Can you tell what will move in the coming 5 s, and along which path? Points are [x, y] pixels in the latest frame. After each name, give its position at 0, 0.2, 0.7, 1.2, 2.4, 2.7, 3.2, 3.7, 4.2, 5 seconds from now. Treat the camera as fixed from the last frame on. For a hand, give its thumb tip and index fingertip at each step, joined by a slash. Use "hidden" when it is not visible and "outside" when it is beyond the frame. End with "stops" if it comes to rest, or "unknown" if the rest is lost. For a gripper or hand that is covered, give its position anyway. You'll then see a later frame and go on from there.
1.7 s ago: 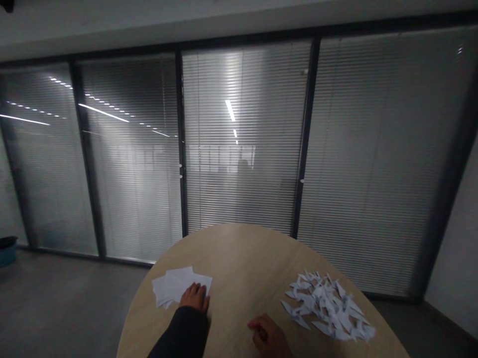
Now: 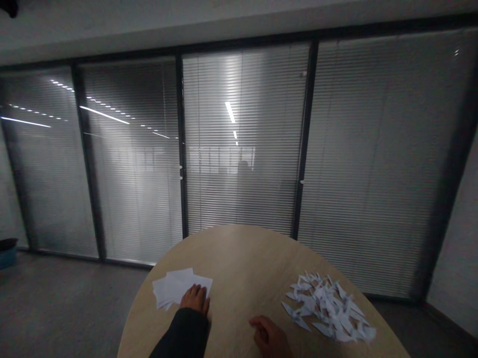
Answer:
right hand: [258, 333]/[250, 325] [258, 333]/[250, 324] [258, 333]/[250, 326] [259, 327]/[250, 325] [257, 322]/[251, 324] [257, 325]/[250, 323] [259, 330]/[254, 327] [260, 333]/[255, 331] [260, 332]/[258, 331] [259, 330]/[260, 331]

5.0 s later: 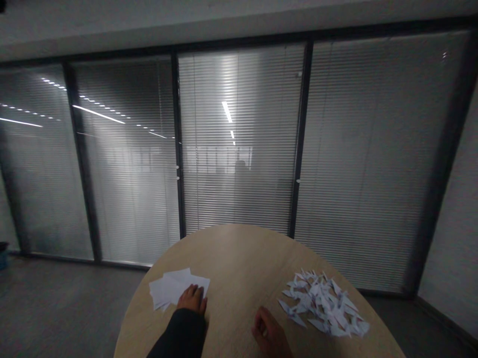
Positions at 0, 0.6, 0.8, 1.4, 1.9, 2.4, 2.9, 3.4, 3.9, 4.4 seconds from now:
right hand: [256, 327]/[257, 328] [253, 326]/[254, 327] [255, 327]/[254, 328] [253, 325]/[254, 331] [252, 324]/[255, 333] [251, 322]/[256, 333] [252, 321]/[250, 322] [263, 320]/[256, 312] [296, 321]/[291, 309] [302, 319]/[294, 309]

